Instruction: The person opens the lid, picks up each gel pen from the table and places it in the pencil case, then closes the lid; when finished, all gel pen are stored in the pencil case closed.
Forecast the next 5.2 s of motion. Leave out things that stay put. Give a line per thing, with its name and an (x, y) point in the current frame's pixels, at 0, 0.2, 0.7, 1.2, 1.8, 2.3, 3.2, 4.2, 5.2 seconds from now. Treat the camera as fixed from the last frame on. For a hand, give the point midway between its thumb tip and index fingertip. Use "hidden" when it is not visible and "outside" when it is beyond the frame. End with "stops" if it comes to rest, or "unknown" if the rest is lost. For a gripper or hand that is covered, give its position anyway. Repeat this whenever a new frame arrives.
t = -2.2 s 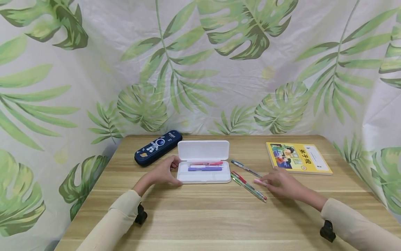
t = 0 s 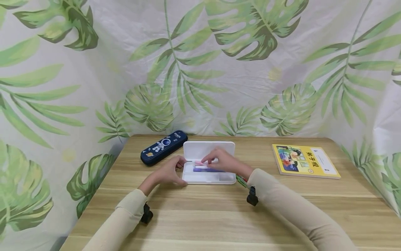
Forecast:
blue gel pen: (253, 170) (253, 170) (253, 170) (253, 170) (253, 170) (253, 170) (252, 170) (254, 165) (230, 164)
right hand: (197, 163) (197, 165) (196, 166) (202, 164) (228, 164) (245, 168) (246, 172) (248, 166) (226, 165)

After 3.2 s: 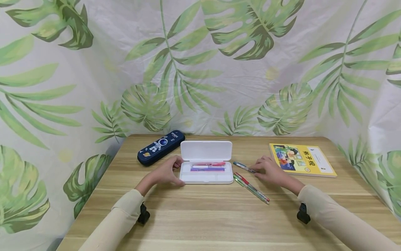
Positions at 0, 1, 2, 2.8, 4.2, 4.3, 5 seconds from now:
blue gel pen: (249, 169) (250, 164) (227, 163) (210, 167) (207, 170) stops
right hand: (243, 171) (245, 166) (223, 165) (207, 167) (205, 168) (207, 168) (227, 169)

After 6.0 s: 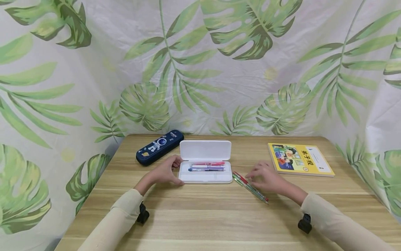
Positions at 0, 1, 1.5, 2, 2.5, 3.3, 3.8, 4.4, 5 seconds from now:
red gel pen: (251, 185) (251, 183) (252, 180) (252, 179) (252, 174) (239, 166) (222, 163) (213, 165) (209, 167)
right hand: (240, 180) (241, 180) (242, 179) (243, 178) (243, 174) (230, 166) (217, 163) (207, 164) (202, 166)

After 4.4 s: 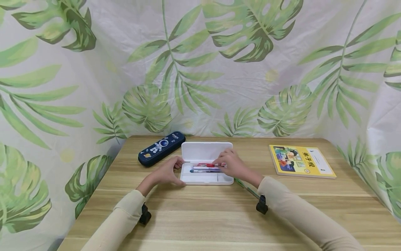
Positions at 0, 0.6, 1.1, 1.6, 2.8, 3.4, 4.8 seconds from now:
right hand: (209, 165) (203, 167) (202, 167) (206, 168) (232, 179) (236, 186) (239, 181)

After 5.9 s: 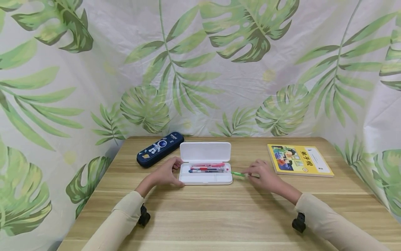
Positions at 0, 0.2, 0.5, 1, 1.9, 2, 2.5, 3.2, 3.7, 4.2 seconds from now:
green gel pen: (249, 176) (247, 174) (242, 169) (226, 164) (215, 164) (214, 165) (210, 166) stops
right hand: (237, 174) (235, 171) (230, 168) (216, 164) (204, 164) (203, 164) (200, 165) (197, 164) (198, 163) (204, 152)

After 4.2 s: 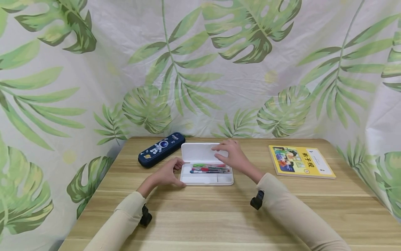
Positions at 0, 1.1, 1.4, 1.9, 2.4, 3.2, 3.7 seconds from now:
white plastic pencil case with hinged lid: (207, 164) (207, 164) (207, 164) (207, 166) (207, 171) stops
right hand: (206, 152) (204, 142) (204, 143) (204, 148) (204, 159) (205, 176) (205, 179)

